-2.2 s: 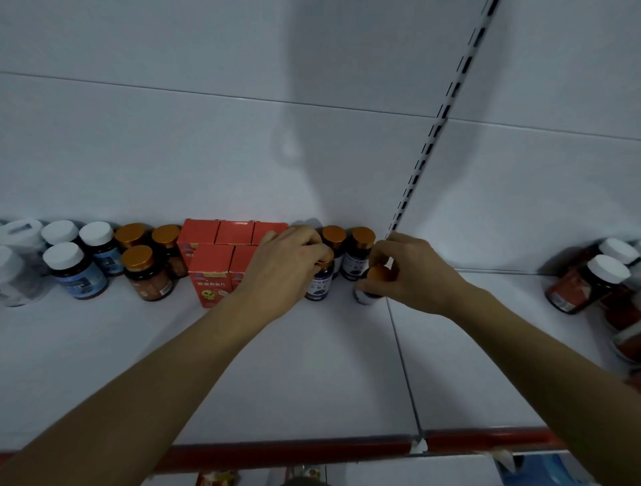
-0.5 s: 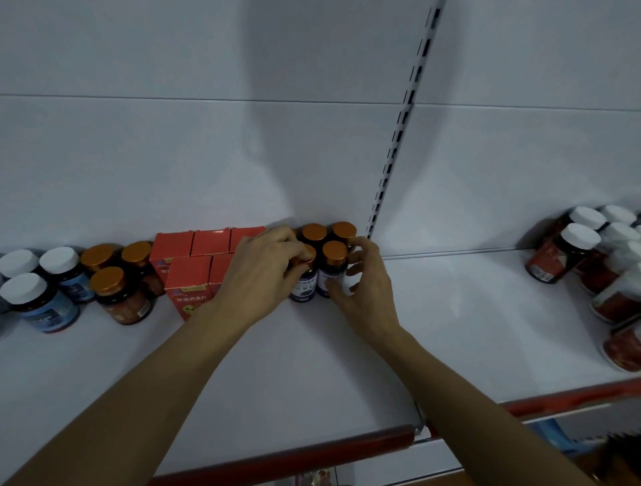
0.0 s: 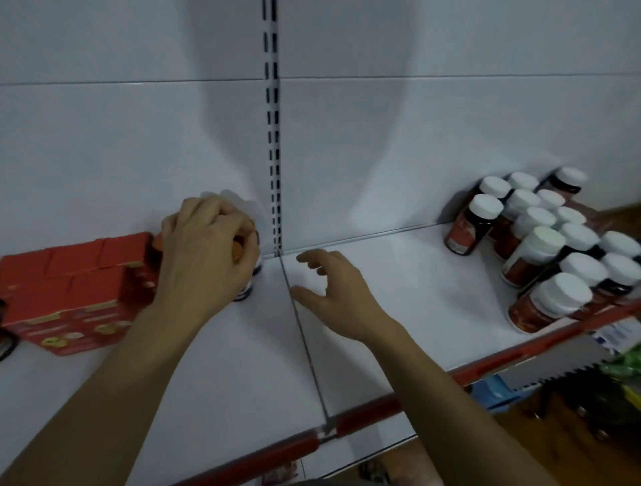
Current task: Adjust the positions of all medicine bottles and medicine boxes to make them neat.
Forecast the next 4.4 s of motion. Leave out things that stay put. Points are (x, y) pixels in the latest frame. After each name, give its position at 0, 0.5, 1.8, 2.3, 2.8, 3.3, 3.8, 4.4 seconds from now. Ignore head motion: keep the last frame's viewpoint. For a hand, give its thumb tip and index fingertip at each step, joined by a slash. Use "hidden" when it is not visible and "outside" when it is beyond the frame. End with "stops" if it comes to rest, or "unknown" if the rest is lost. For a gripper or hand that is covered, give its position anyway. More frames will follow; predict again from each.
white bottle with red label: (531, 257) (531, 257) (416, 233) (334, 260) (327, 255) (297, 238) (295, 239) (294, 233)
white bottle with red label: (548, 304) (548, 304) (334, 290) (273, 293) (273, 305) (268, 304) (270, 305) (303, 268)
left hand: (249, 237)/(247, 240) (490, 275)/(483, 251) (353, 285)/(331, 260) (298, 296)/(269, 263) (293, 318)/(277, 277) (282, 331)/(274, 291) (283, 335)/(275, 291) (314, 314)/(295, 264)
right hand: (292, 287)/(301, 252) (569, 250)/(561, 235) (445, 207)/(435, 204) (321, 231)/(357, 235) (305, 239)/(312, 217) (301, 238)/(281, 210) (306, 232)/(280, 206) (308, 243)/(291, 226)

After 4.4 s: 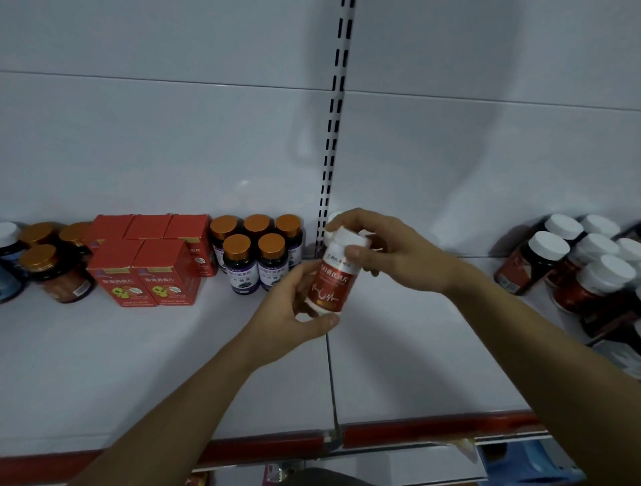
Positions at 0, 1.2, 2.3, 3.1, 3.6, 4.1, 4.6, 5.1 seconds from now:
white bottle with red label: (337, 273) (365, 241) stops
white bottle with red label: (595, 283) (595, 283) outside (493, 237) (404, 234) (391, 240) (397, 233) (397, 233)
white bottle with red label: (587, 255) (587, 255) hidden (404, 251) (334, 269) (333, 273) (337, 274) (344, 262)
left hand: (339, 318)/(329, 266) (341, 310)/(340, 294) (590, 245)/(624, 244) (414, 244)/(408, 213) (335, 264)/(338, 233) (347, 296)/(337, 245) (350, 303)/(330, 244) (336, 314)/(321, 288)
right hand: (344, 248)/(331, 229) (387, 249)/(386, 209) outside (542, 205)/(524, 214) (403, 234)/(406, 207) (394, 239)/(395, 214) (335, 269)/(334, 244) (347, 247)/(356, 226)

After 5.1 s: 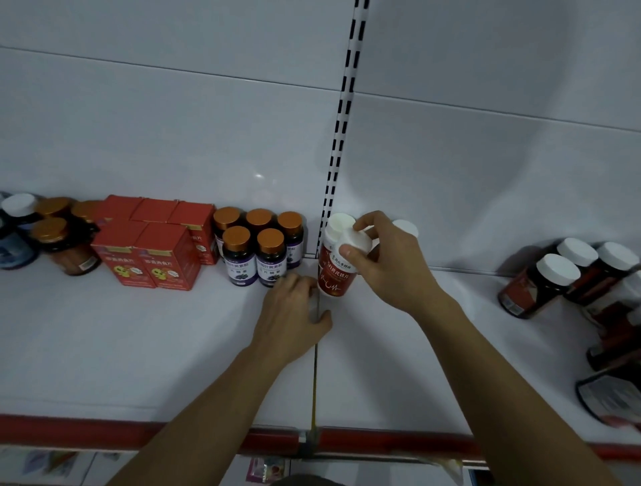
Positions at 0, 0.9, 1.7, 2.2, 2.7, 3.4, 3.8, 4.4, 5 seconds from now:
white bottle with red label: outside outside outside outside outside (471, 284) (404, 294) (398, 293) (377, 270)
white bottle with red label: outside outside outside outside outside (397, 293) (340, 288) (324, 295) (323, 296)
left hand: (328, 316)/(316, 288) (315, 316)/(307, 316) (630, 278)/outside outside outside (399, 286)/(392, 251) (344, 285)/(338, 253) (327, 294)/(325, 265) (327, 294)/(323, 265)
right hand: (344, 249)/(355, 229) (363, 272)/(372, 249) outside outside outside (473, 247)/(494, 259) (386, 258)/(428, 267) (404, 288)/(398, 247) (377, 262)/(377, 235)

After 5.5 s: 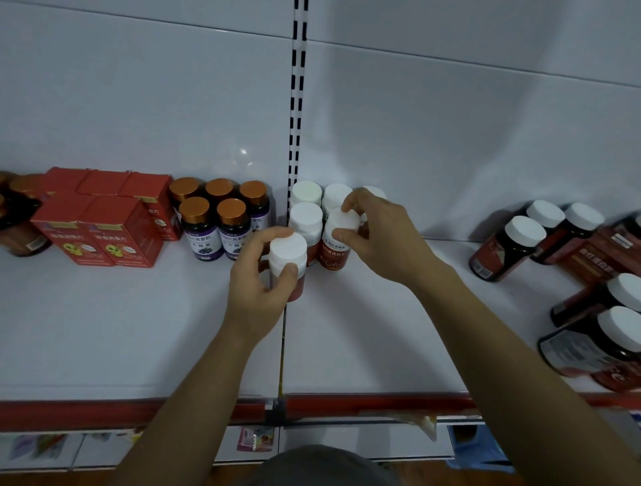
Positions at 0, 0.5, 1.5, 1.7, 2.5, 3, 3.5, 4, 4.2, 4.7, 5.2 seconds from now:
white bottle with red label: (288, 266) (321, 260) (380, 261) (384, 252) (370, 242) (368, 236) stops
dark Fe bottle with white cap: (507, 248) (507, 248) (507, 248) (507, 248) (507, 248) (507, 248) (507, 248) (507, 248) (513, 252) (506, 247) (438, 221)
left hand: (293, 265)/(289, 234) (322, 241)/(307, 220) (323, 231)/(344, 215) (318, 235)/(336, 218) (302, 255)/(291, 205) (311, 257)/(288, 219) (356, 290)/(361, 286) (530, 270)/(489, 216) (535, 276)/(512, 235) (514, 277)/(484, 237) (428, 293)/(424, 278)
right hand: (335, 234)/(346, 211) (317, 269)/(324, 220) (380, 253)/(372, 227) (388, 230)/(385, 213) (354, 266)/(391, 207) (351, 260)/(375, 215) (527, 213)/(524, 197) outside/(632, 243) (606, 244)/(587, 216) (552, 235)/(534, 210) (441, 209)/(439, 188)

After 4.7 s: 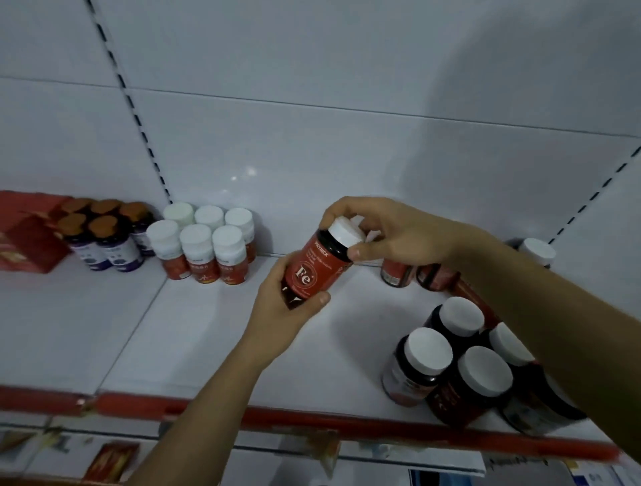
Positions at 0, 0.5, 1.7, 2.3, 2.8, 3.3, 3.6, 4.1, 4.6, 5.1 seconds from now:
dark Fe bottle with white cap: (319, 264) (284, 239) (265, 238) stops
dark Fe bottle with white cap: (398, 271) (398, 271) (397, 260) (438, 219) (541, 218) (409, 238) (316, 242) (294, 275) (294, 275) (297, 245)
dark Fe bottle with white cap: (456, 323) (456, 323) (456, 323) (456, 323) (445, 311) (309, 273) (239, 286) (227, 291) (215, 293) (226, 297)
left hand: (330, 293)/(308, 254) (282, 310)/(285, 295) (420, 410)/(426, 327) (431, 299)/(426, 270) (459, 303)/(463, 278) (305, 239)/(303, 222) (247, 259)/(242, 236) (239, 283)/(238, 253) (223, 292)/(222, 261) (236, 322)/(229, 269)
right hand: (347, 251)/(328, 228) (277, 228)/(286, 210) (402, 250)/(392, 229) (462, 207)/(462, 186) (586, 215)/(599, 194) (440, 245)/(447, 223) (341, 223)/(342, 219) (310, 272)/(286, 251) (291, 267)/(289, 239) (301, 239)/(301, 209)

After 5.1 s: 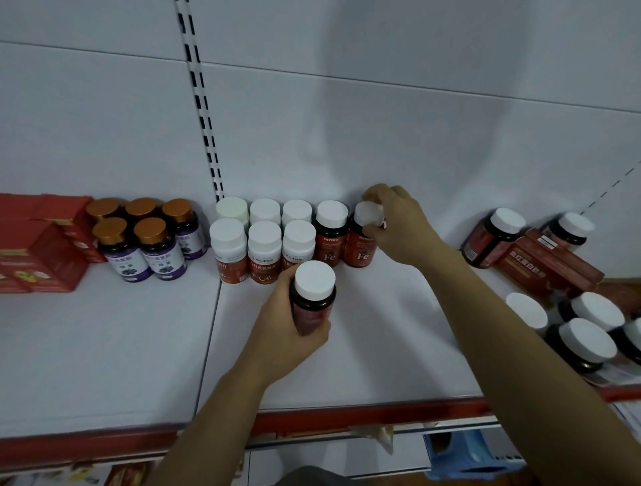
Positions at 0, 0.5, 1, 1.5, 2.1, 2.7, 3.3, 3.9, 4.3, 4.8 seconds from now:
dark Fe bottle with white cap: (312, 297) (325, 299) (336, 297) (404, 256) (396, 237) (407, 228) stops
dark Fe bottle with white cap: (493, 238) (493, 238) (493, 238) (493, 238) (493, 238) (499, 239) (569, 204) (484, 217) (398, 255) (381, 277)
dark Fe bottle with white cap: (578, 348) (578, 348) (578, 348) (578, 348) (578, 348) (578, 348) (586, 289) (402, 273) (320, 299) (315, 298)
left hand: (330, 322)/(312, 267) (343, 327)/(323, 273) (345, 331)/(318, 282) (352, 315)/(354, 298) (349, 315)/(352, 299) (535, 287)/(536, 270) (625, 263)/(599, 239) (428, 240)/(400, 224) (338, 283)/(324, 253) (340, 326)/(316, 273)
right hand: (369, 229)/(366, 197) (311, 307)/(316, 279) (336, 282)/(338, 255) (408, 247)/(402, 223) (405, 231)/(389, 204) (509, 240)/(496, 216) (585, 204)/(585, 176) (514, 189)/(505, 175) (428, 244)/(405, 232) (378, 275)/(374, 244)

